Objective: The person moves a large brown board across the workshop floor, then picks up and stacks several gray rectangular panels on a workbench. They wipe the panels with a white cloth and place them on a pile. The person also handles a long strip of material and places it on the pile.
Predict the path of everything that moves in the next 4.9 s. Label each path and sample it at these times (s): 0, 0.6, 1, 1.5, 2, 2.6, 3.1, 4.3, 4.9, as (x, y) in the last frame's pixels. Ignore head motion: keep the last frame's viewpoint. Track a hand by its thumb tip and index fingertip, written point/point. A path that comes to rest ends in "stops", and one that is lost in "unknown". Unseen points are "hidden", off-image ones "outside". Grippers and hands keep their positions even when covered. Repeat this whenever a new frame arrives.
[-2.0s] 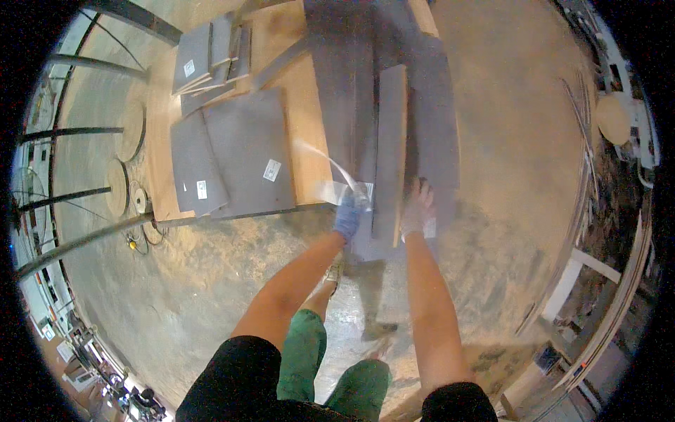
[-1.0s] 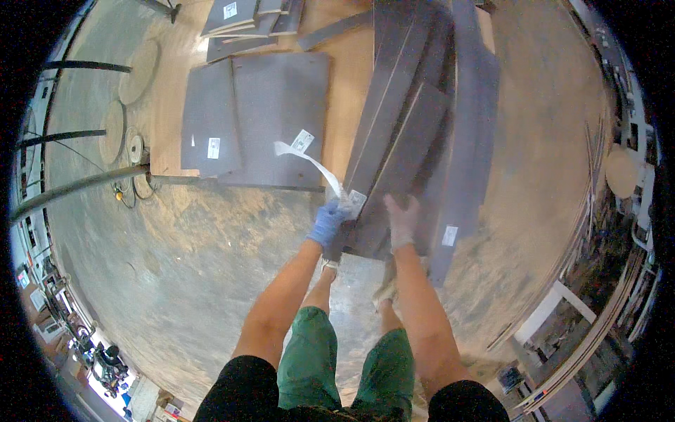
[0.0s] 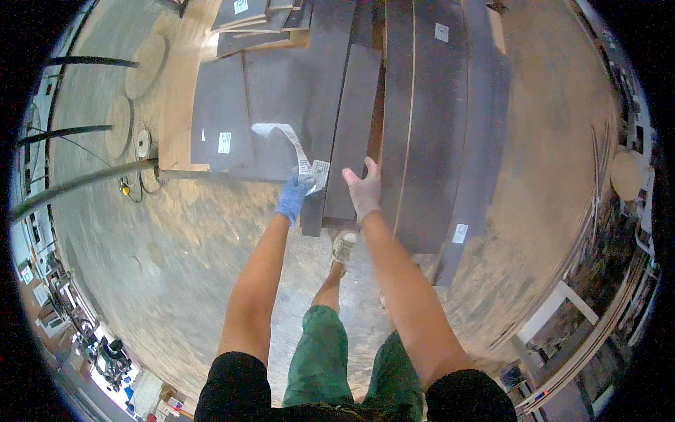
white label strip: (295, 142) (304, 239) (402, 305) (484, 392) (531, 335) (479, 308) (529, 219) (502, 367) (463, 405)
left hand: (313, 179)/(313, 174) (330, 280)/(327, 271) (412, 326)/(408, 301) (494, 385)/(510, 368) (551, 326)/(556, 320) (489, 303)/(489, 307) (547, 226)/(556, 214) (501, 378)/(498, 377) outside/(453, 413)
right hand: (348, 172)/(369, 159) (343, 268)/(338, 261) (405, 361)/(403, 354) outside/(421, 418) (477, 360)/(472, 352) (370, 318)/(369, 316) (480, 342)/(479, 339) (446, 396)/(447, 388) (519, 351)/(516, 343)

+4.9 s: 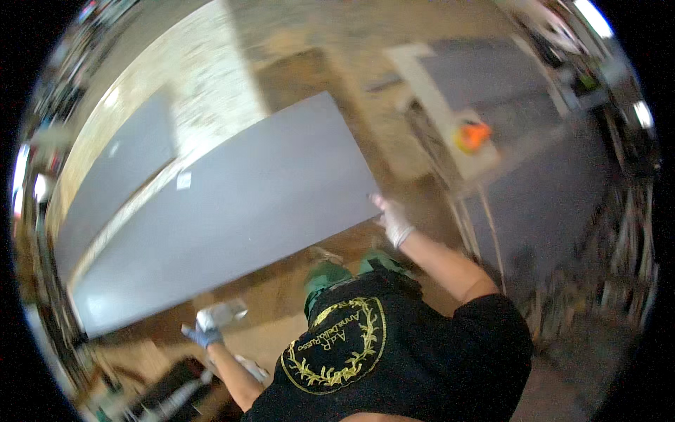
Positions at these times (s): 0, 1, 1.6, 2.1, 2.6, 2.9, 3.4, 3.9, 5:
white label strip: (221, 314) hidden hidden (447, 332) (431, 281) (453, 266) (423, 279) (473, 231) (308, 313)
large gray panel: (216, 216) (396, 239) (492, 273) (575, 317) (582, 296) (587, 295) (575, 271) (592, 262) (548, 264)
left hand: (183, 325)/(201, 310) (242, 291)/(251, 281) (315, 295)/(321, 289) (425, 312)/(422, 309) (394, 291)/(388, 287) (435, 269)/(431, 272) (401, 290)/(407, 282) (454, 242)/(448, 243) (293, 326)/(292, 324)
right hand: (377, 194)/(377, 197) (423, 296)/(400, 292) (506, 288)/(495, 282) (520, 296)/(531, 293) (523, 287)/(536, 285) (525, 280)/(537, 278) (501, 294)/(517, 288) (542, 252)/(552, 249) (352, 239)/(349, 218)

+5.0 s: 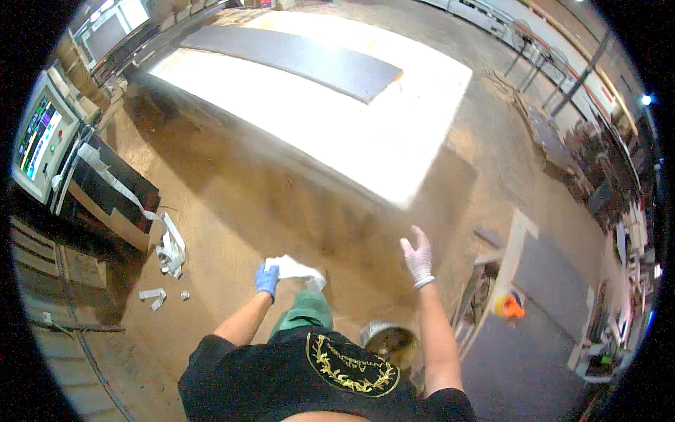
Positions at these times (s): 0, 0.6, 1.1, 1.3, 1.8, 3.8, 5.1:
white label strip: (295, 270) (247, 251) (258, 257) (253, 249) (247, 250) (338, 231) (318, 347)
large gray panel: (295, 55) (302, 58) (283, 48) (286, 53) (254, 102) (428, 307) (458, 380)
left hand: (276, 265)/(275, 265) (231, 259)/(232, 261) (244, 263)/(247, 269) (242, 254)/(244, 258) (234, 257)/(236, 260) (336, 218)/(347, 224) (314, 336)/(308, 327)
right hand: (404, 240)/(414, 227) (372, 102)/(374, 102) (367, 99)/(371, 96) (365, 113)/(364, 108) (297, 192)/(297, 198) (436, 360)/(425, 353) outside

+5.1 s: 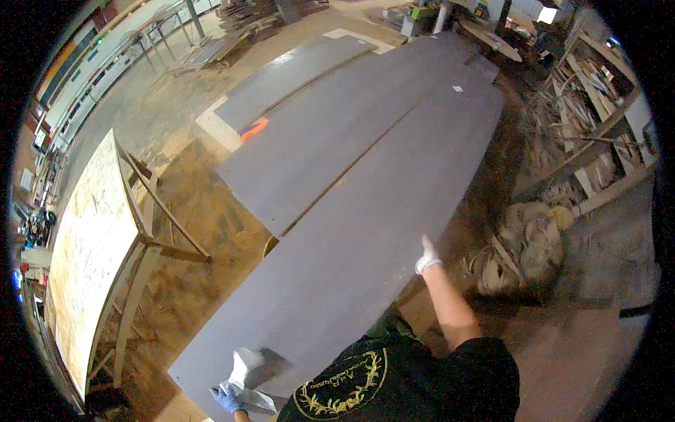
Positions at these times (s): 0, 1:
white label strip: (245, 380) (316, 305)
large gray panel: (364, 222) (423, 155)
left hand: (223, 382)/(219, 382) (296, 319)/(294, 320)
right hand: (424, 234)/(424, 238) (452, 184)/(471, 185)

